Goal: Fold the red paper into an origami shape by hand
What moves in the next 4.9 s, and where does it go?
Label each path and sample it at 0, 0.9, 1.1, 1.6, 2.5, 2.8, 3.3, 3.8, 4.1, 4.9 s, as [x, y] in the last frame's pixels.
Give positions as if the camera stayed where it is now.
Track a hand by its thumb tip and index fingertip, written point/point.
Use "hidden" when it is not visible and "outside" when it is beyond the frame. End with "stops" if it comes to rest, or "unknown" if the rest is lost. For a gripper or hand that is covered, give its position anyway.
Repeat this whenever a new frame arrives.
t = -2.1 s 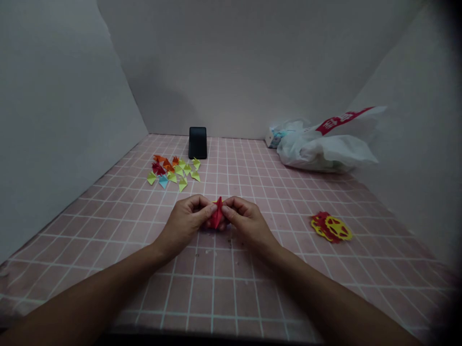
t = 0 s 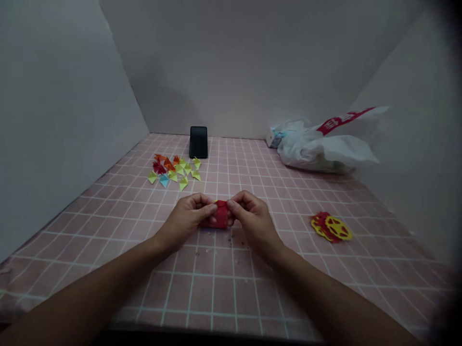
red folded origami paper: [222, 209] [216, 202] [218, 207] [219, 206] [218, 214] [221, 218] [223, 214] [222, 212] [223, 210] [218, 211]
left hand: [222, 206]/[213, 209] [218, 201]/[213, 204] [220, 204]/[216, 206] [222, 206]/[217, 206] [222, 214]/[218, 220] [224, 223]/[217, 226] [226, 220]/[221, 224] [221, 209]/[215, 216] [222, 207]/[217, 214] [218, 201]/[209, 210]
right hand: [226, 200]/[231, 208] [218, 210]/[225, 214] [222, 203]/[224, 212] [218, 210]/[226, 217] [217, 206]/[222, 214] [220, 207]/[226, 219] [226, 197]/[231, 213] [225, 198]/[228, 210] [226, 199]/[228, 209] [221, 204]/[226, 213]

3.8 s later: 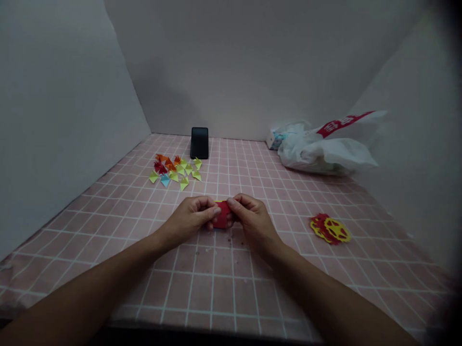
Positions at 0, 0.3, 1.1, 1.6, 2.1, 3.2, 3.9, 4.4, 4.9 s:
red folded origami paper: [222, 211] [223, 210] [218, 210] [217, 211] [217, 206] [220, 220] stops
left hand: [222, 209]/[215, 216] [222, 206]/[217, 214] [219, 201]/[210, 209] [221, 202]/[214, 209] [215, 197]/[213, 203] [221, 213]/[218, 220] [221, 214]/[216, 223] [222, 216]/[217, 223] [221, 212]/[216, 219]
right hand: [226, 198]/[228, 210] [227, 199]/[228, 209] [222, 204]/[226, 212] [219, 206]/[225, 214] [220, 206]/[226, 213] [220, 204]/[223, 212] [217, 207]/[224, 214] [217, 210]/[224, 215] [219, 207]/[224, 214]

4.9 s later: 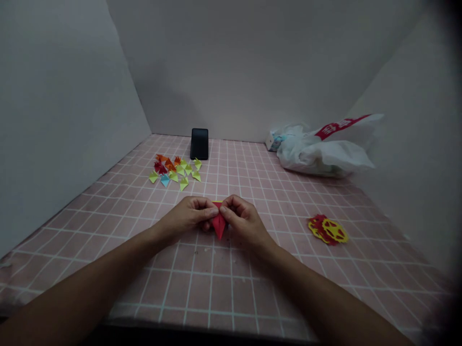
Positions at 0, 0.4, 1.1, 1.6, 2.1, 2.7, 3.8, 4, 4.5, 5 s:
red folded origami paper: [219, 222] [218, 221] [220, 211] [219, 212] [219, 212] [219, 211] [216, 217] stops

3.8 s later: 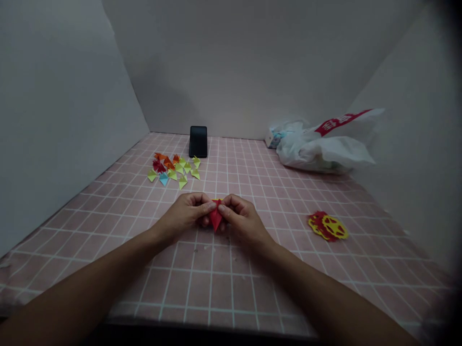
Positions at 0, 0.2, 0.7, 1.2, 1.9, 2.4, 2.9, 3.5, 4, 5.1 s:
right hand: [215, 205]/[222, 212] [215, 206]/[221, 213] [217, 205]/[222, 212] [215, 206]/[221, 212] [217, 206]/[219, 211] [216, 207]/[219, 213] [219, 202]/[222, 210] [223, 200]/[227, 210] [220, 202]/[224, 212] [218, 203]/[222, 214]

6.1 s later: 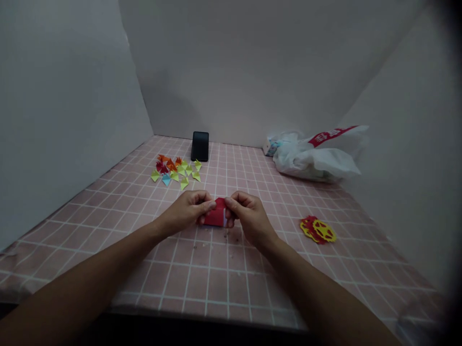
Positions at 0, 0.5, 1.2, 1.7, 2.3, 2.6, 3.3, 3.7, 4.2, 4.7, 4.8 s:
left hand: [217, 203]/[209, 211] [218, 207]/[221, 201] [220, 204]/[215, 198] [218, 201]/[214, 199] [220, 206]/[213, 196] [220, 208]/[214, 198] [218, 207]/[217, 203] [215, 208]/[218, 207] [220, 203]/[217, 206] [225, 211]/[222, 220] [225, 211]/[222, 221]
right hand: [224, 197]/[229, 209] [225, 196]/[231, 209] [222, 199]/[223, 205] [221, 201]/[221, 205] [221, 203]/[223, 199] [222, 203]/[225, 197] [222, 201]/[222, 202] [221, 200]/[223, 201] [218, 205]/[222, 210] [220, 202]/[226, 211] [221, 201]/[226, 211]

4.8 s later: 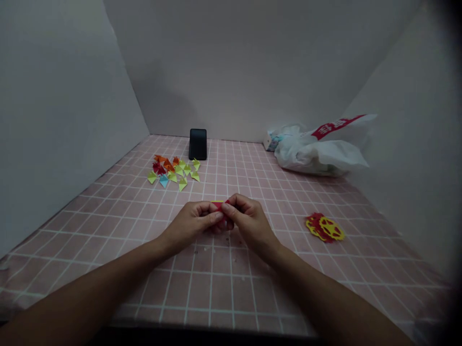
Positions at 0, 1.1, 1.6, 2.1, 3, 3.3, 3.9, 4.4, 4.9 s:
left hand: [225, 214]/[223, 224] [223, 210]/[220, 213] [219, 205]/[215, 211] [220, 207]/[216, 214] [222, 211]/[218, 215] [223, 214]/[213, 217] [219, 214]/[211, 218] [220, 209]/[213, 212] [215, 211]/[212, 214]

